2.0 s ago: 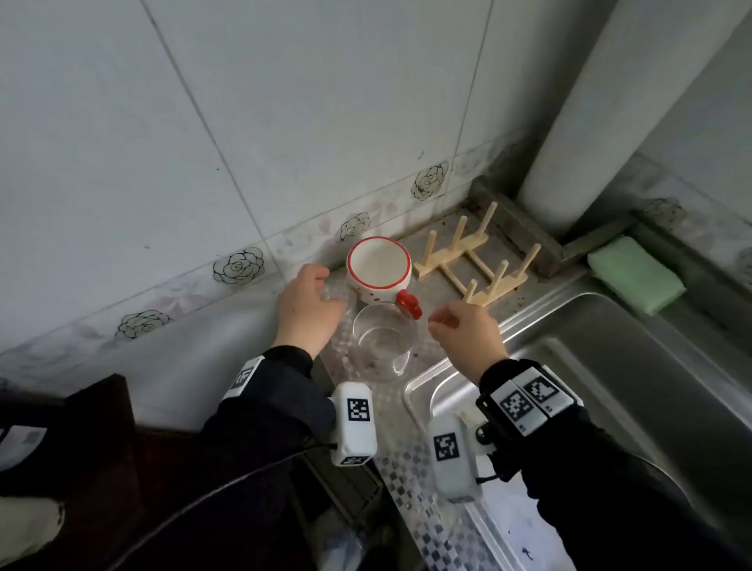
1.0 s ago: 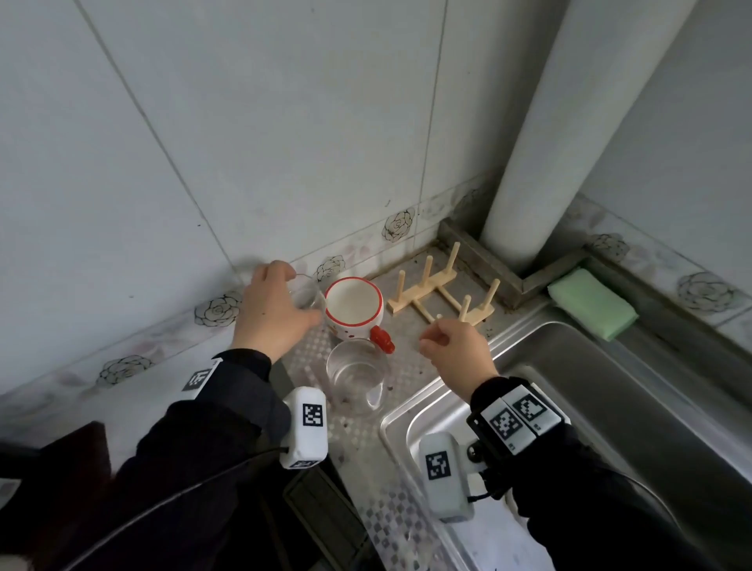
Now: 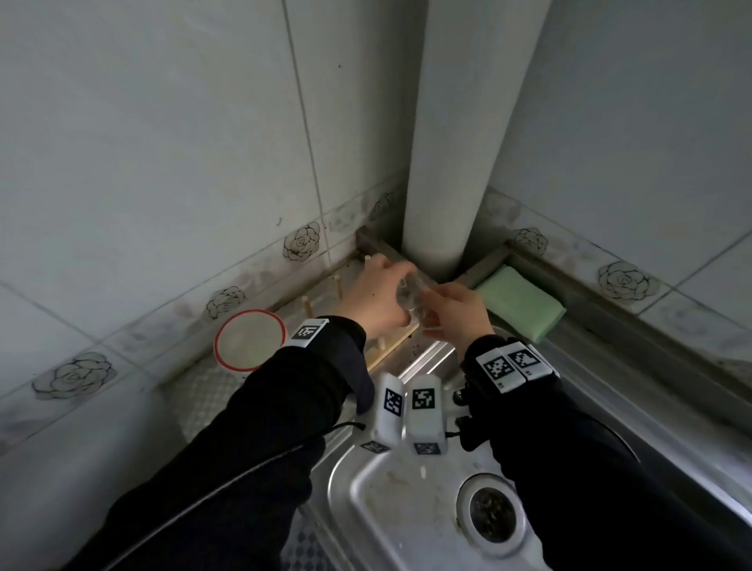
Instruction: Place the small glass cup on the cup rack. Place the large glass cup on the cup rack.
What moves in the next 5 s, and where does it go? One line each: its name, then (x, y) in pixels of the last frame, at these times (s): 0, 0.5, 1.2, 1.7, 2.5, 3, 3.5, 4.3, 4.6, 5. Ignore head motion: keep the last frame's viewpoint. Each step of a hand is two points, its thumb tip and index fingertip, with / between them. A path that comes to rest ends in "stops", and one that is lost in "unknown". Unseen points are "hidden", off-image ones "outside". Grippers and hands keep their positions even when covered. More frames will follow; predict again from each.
small clear glass cup: (414, 293) (399, 298) (383, 275) (380, 272) (388, 270) stops
large clear glass cup: (252, 435) (252, 435) (252, 435) (252, 435) (252, 435) (252, 435) (246, 448) (267, 348) (357, 289) (385, 277)
left hand: (406, 317)/(417, 270) (402, 330)/(384, 277) (371, 294)/(371, 297) (369, 288)/(367, 292) (278, 245)/(272, 248) (191, 369)/(190, 379) (239, 426)/(256, 438) (246, 314)/(267, 296) (282, 299)/(300, 297) (321, 310)/(336, 304)
right hand: (411, 282)/(417, 295) (406, 296)/(403, 295) (392, 272)/(393, 272) (387, 262)/(390, 268) (417, 248)/(425, 249) (316, 390)/(315, 397) (266, 421)/(274, 437) (274, 326)/(264, 336) (346, 293)/(376, 272) (370, 289)/(415, 261)

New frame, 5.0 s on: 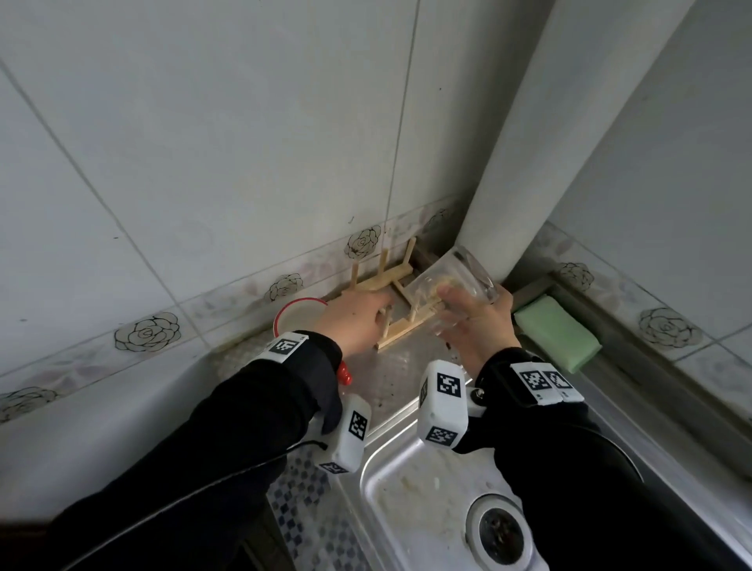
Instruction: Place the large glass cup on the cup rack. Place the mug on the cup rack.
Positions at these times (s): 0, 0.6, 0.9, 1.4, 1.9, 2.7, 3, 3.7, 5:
large clear glass cup: (450, 286) (452, 281) (443, 276) (424, 289) (417, 302) (427, 315) (416, 303) (410, 296) (410, 297)
white mug with red rim and handle: (300, 320) (300, 320) (300, 320) (300, 320) (300, 320) (300, 320) (300, 320) (312, 334) (320, 296)
left hand: (382, 308)/(392, 304) (380, 304)/(387, 313) (378, 307)/(387, 315) (385, 301)/(389, 310) (384, 303)/(381, 316) (372, 308)/(375, 299) (370, 311)/(374, 300) (330, 330)/(306, 287) (345, 313)/(308, 270)
right hand: (435, 295)/(473, 275) (435, 286)/(483, 272) (418, 283)/(478, 262) (394, 311)/(452, 269) (388, 324)/(443, 285) (399, 344)/(457, 291) (389, 327)/(442, 283) (390, 320)/(434, 271) (361, 336)/(353, 308)

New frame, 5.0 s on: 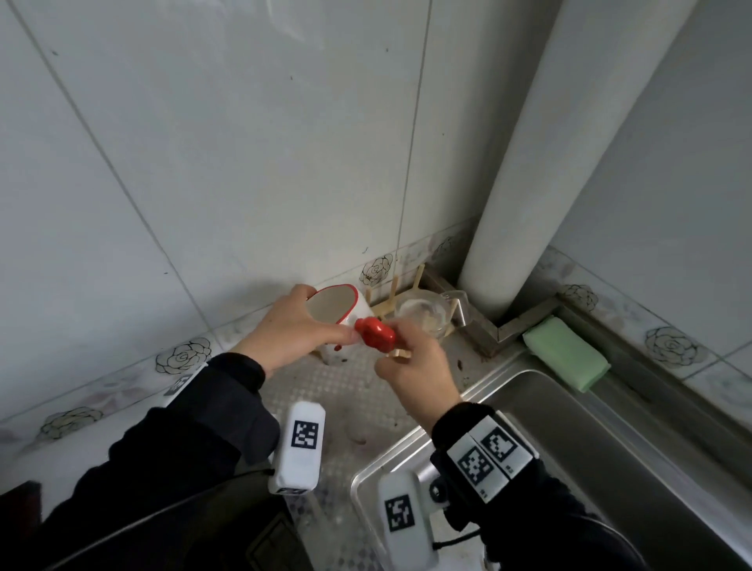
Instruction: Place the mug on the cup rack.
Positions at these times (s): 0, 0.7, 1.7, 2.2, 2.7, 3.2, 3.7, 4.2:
white mug with red rim and handle: (340, 320) (333, 286) (354, 314) (356, 312) (365, 304) (367, 312) stops
left hand: (363, 335)/(327, 296) (348, 315)/(326, 294) (373, 342)/(342, 294) (373, 337)/(339, 290) (380, 329)/(351, 283) (382, 336)/(356, 292) (382, 337)/(361, 284) (381, 339)/(360, 284)
right hand: (377, 356)/(370, 330) (365, 318)/(353, 306) (385, 374)/(381, 358) (388, 371)/(385, 357) (383, 373)/(385, 356) (378, 363)/(378, 352) (378, 365)/(379, 350) (377, 369)/(379, 354)

